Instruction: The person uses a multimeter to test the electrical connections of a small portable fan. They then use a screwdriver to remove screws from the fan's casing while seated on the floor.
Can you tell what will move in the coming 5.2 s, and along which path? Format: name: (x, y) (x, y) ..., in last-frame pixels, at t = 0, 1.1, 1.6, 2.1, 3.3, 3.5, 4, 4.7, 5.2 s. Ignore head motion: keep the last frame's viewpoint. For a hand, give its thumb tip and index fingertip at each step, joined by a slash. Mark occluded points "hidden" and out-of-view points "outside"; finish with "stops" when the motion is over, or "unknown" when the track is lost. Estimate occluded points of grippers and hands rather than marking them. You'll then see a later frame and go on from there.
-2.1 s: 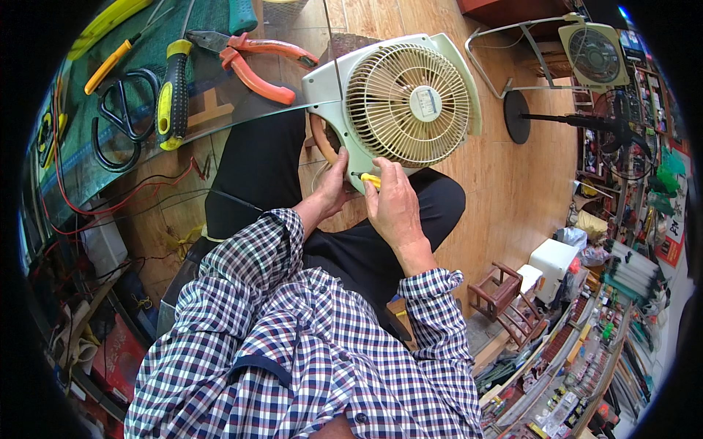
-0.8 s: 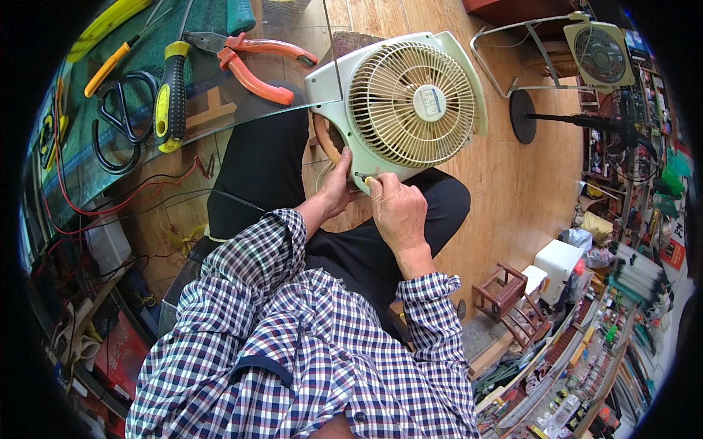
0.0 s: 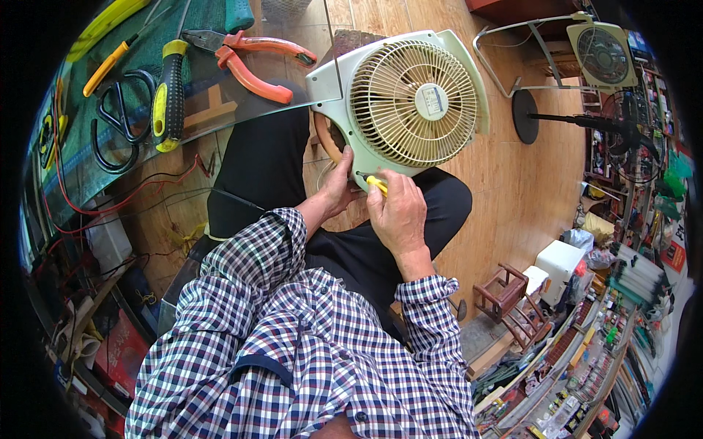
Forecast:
small yellow-handled screwdriver: (376, 182) (385, 192) (401, 201) (412, 208) (351, 164) (354, 160) (353, 163) (358, 166) (358, 159)
left hand: (347, 144)/(368, 155) (347, 144)/(365, 155) (350, 147)/(346, 147) (359, 165)/(358, 165) (359, 169)/(362, 169) (363, 165)/(365, 166) (364, 165)/(365, 167) (365, 167)/(364, 167) (372, 166)/(369, 167)
right hand: (378, 187)/(384, 174) (388, 197)/(396, 194) (405, 204)/(410, 204) (416, 210)/(421, 211) (352, 168)/(357, 160) (352, 164)/(361, 155) (353, 167)/(359, 158) (355, 167)/(363, 164) (355, 162)/(367, 161)

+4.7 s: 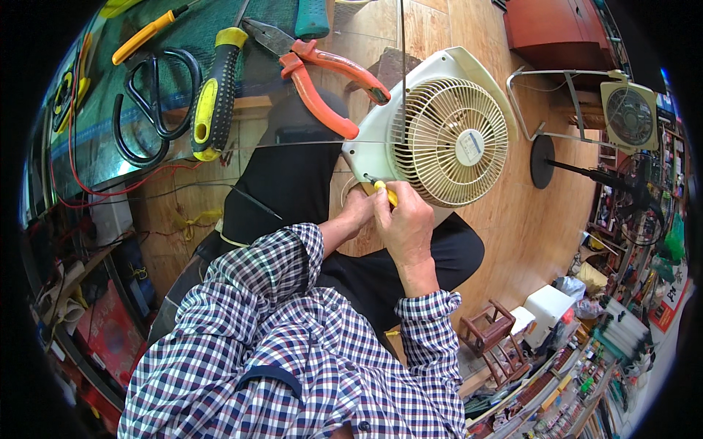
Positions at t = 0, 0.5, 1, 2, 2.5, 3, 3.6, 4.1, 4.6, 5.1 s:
right hand: (380, 190)/(388, 188) (381, 185)/(392, 186) (384, 194)/(386, 187) (382, 193)/(394, 168) (375, 180)/(388, 166) (384, 188)/(394, 174) stops

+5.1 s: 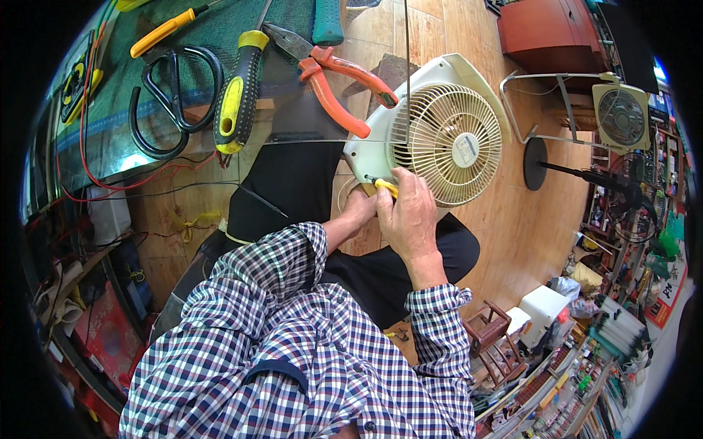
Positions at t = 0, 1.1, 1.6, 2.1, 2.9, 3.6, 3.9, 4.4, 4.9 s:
small yellow-handled screwdriver: (384, 185) (382, 186) (381, 182) (384, 184) (383, 187) (385, 195) (386, 193) (394, 198) (388, 197)
left hand: (385, 188)/(383, 185) (386, 190)/(383, 187) (388, 191)/(382, 186) (390, 190)/(383, 186) (384, 193)/(383, 190) (379, 193)/(381, 190) (380, 194)/(381, 190) (381, 197)/(381, 200) (377, 196)/(378, 198)
right hand: (385, 189)/(395, 171) (381, 186)/(391, 183) (379, 187)/(391, 180) (383, 187)/(392, 171) (383, 201)/(390, 179) (378, 197)/(392, 179) (380, 199)/(396, 182) (389, 202)/(404, 194) (383, 200)/(396, 191)

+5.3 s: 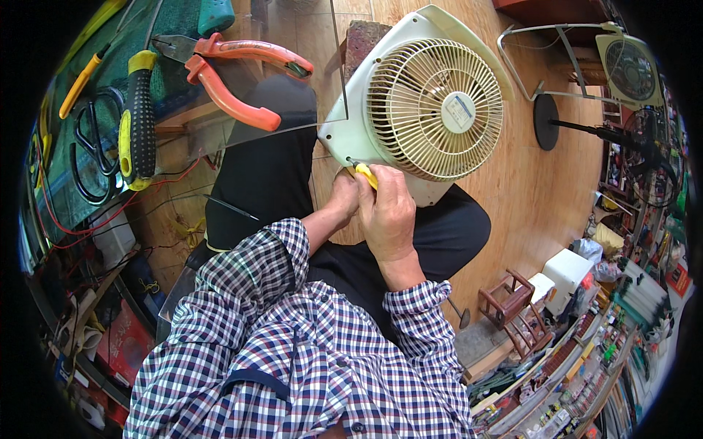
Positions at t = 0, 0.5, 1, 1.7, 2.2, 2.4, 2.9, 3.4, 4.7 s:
small yellow-handled screwdriver: (366, 172) (364, 175) (375, 174) (399, 202) (415, 220) (412, 219) (404, 215) (404, 208) hidden
left hand: (368, 171)/(372, 174) (365, 172)/(370, 170) (382, 182)/(384, 181) (353, 152)/(355, 155) (359, 162)/(362, 156) (359, 162)/(361, 156) (357, 163)/(360, 160) (357, 163)/(361, 159) (351, 143)/(353, 142)
right hand: (359, 177)/(373, 166) (360, 182)/(371, 171) (375, 180)/(384, 169) (399, 207)/(406, 199) (411, 226)/(423, 222) (409, 225)/(421, 221) (401, 221)/(408, 218) (402, 212)/(411, 209) (388, 181)/(406, 181)

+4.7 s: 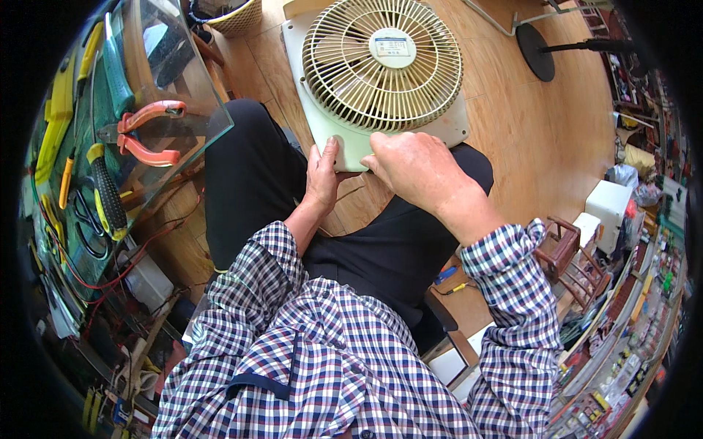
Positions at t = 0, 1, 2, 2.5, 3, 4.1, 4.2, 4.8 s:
right hand: (369, 160)/(388, 154) (386, 175)/(391, 167) (358, 161)/(367, 144) (385, 165)/(391, 146) (379, 164)/(379, 135) (386, 172)/(389, 151) (378, 170)/(380, 150) (384, 169)/(386, 152)

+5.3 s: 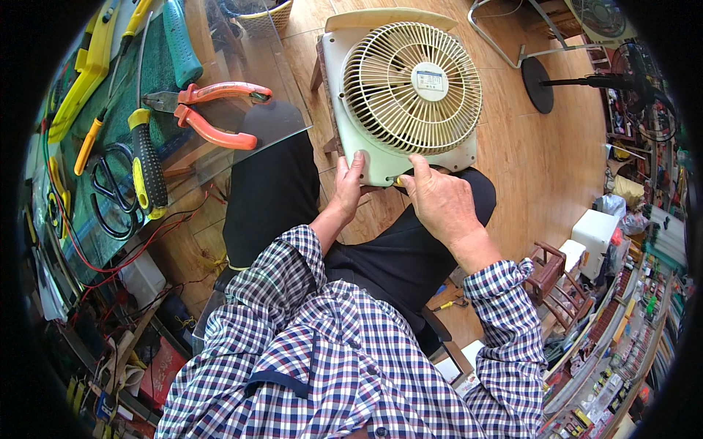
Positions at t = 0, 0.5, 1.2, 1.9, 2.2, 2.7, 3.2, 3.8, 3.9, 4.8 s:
small yellow-handled screwdriver: (401, 180) (402, 180) (403, 179) (402, 180) (403, 180) (403, 187) (409, 184) (401, 189) (396, 188) (374, 183)
right hand: (411, 190)/(416, 167) (405, 186)/(407, 165) (405, 189)/(409, 163) (405, 186)/(405, 168) (406, 193)/(408, 173) (402, 190)/(405, 169) (407, 191)/(413, 173) (403, 194)/(412, 181) (397, 193)/(406, 180) (376, 192)/(385, 186)

